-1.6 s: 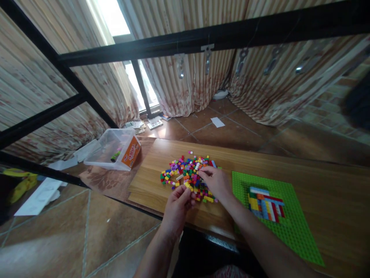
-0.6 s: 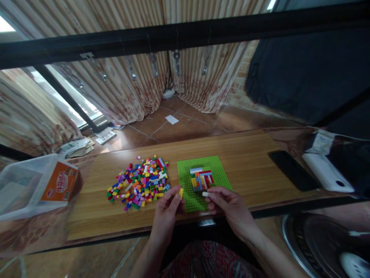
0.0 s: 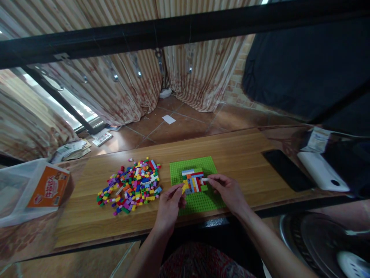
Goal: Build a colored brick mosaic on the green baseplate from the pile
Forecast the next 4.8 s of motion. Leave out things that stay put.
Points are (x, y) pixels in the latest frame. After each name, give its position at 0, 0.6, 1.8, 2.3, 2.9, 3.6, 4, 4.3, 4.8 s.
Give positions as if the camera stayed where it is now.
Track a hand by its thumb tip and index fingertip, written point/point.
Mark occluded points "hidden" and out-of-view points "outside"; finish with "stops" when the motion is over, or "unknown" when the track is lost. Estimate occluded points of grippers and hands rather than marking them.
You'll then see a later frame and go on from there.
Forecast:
right hand: (208, 180)/(207, 179) (205, 179)/(204, 180) (202, 177)/(206, 184) (200, 179)/(203, 185) (200, 177)/(204, 185) (200, 178)/(203, 184) (198, 179)/(204, 186) (203, 178)/(204, 183) (200, 179)/(202, 183)

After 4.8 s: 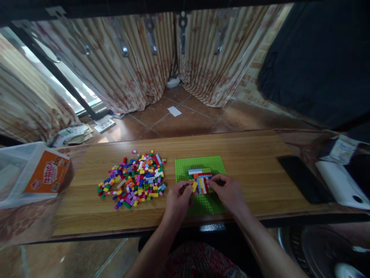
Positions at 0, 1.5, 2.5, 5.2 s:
left hand: (193, 185)/(194, 184) (200, 196)/(198, 184) (199, 195)/(200, 184) (198, 198)/(199, 191)
right hand: (209, 179)/(210, 183) (211, 178)/(214, 185) (210, 183)/(218, 188) (187, 221)/(186, 216)

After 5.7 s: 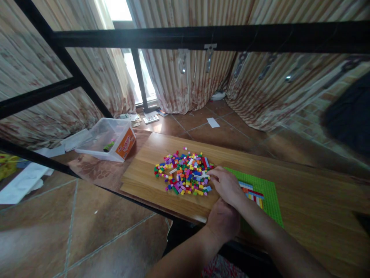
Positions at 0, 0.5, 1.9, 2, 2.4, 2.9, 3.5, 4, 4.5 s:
small white brick: hidden hidden (209, 194) (209, 198) (191, 188) (187, 182) (198, 178) (204, 181) (210, 180)
light blue brick: (208, 188) (208, 188) (208, 188) (208, 188) (208, 188) (208, 189) (215, 200) (249, 202) (245, 193)
left hand: (240, 213)/(246, 199) (240, 214)/(244, 199) (212, 196)/(209, 200) (210, 199)/(208, 203) (193, 189)/(192, 194) (190, 185)/(189, 186) (199, 182)/(196, 181) (203, 182)/(201, 182) (213, 185)/(211, 179)
right hand: (212, 176)/(206, 175) (211, 179)/(208, 178) (210, 195)/(210, 201) (208, 199)/(209, 206) (211, 183)/(209, 184) (211, 191)/(206, 187) (217, 204)/(215, 200) (251, 206)/(248, 200) (248, 196)/(246, 190)

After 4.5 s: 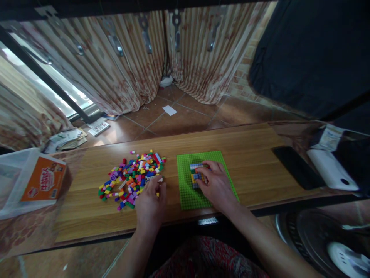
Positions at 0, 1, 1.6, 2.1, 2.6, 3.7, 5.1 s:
light blue brick: (197, 176) (202, 174) (194, 168) (194, 168) (194, 169) (186, 173) (186, 173)
left hand: (164, 184)/(163, 178) (194, 174)/(190, 175) (192, 173)/(193, 173) (191, 172)/(193, 173) (191, 174)/(193, 174) (150, 203)/(154, 199) (186, 190)/(185, 190)
right hand: (199, 178)/(196, 173) (207, 176)/(204, 172) (197, 164)/(198, 159) (196, 167)/(194, 164) (196, 169)/(194, 167) (161, 195)/(158, 197) (212, 174)/(207, 168)

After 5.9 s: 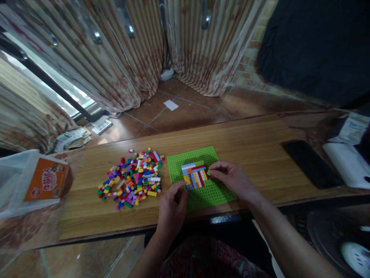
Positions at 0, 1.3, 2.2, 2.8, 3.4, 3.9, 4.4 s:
dark gray brick: (208, 172) (189, 176) (189, 183) (190, 187) stops
long yellow brick: (152, 194) (152, 194) (152, 194) (151, 195) (191, 203) (211, 173) (203, 208)
left hand: (186, 192)/(188, 185) (187, 181)/(191, 181) (157, 223)/(162, 214) (131, 222)/(133, 211) (161, 226)/(166, 218) (178, 215)/(181, 207) (204, 200)/(201, 202)
right hand: (210, 171)/(209, 172) (192, 171)/(193, 175) (167, 197)/(171, 200) (153, 197)/(153, 198) (193, 206)/(191, 197) (213, 172)/(209, 170) (206, 207)/(200, 202)

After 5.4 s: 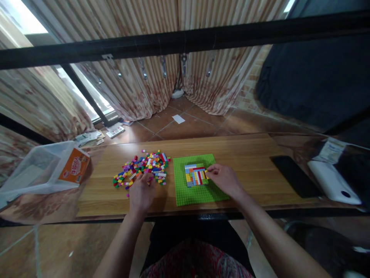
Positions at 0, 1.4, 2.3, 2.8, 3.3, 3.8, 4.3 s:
long white brick: (162, 175) (162, 175) (162, 175) (162, 175) (162, 175) (159, 179) (166, 194)
left hand: (153, 179)/(154, 179) (187, 187)/(187, 177) (187, 187)/(186, 178) (183, 200)/(184, 191) (140, 205)/(144, 201) (145, 202)/(147, 197) (169, 194)/(171, 198)
right hand: (208, 173)/(207, 172) (204, 170)/(205, 174) (201, 168)/(206, 179) (203, 170)/(206, 180) (169, 181)/(168, 179) (161, 182)/(159, 180) (171, 202)/(169, 198)

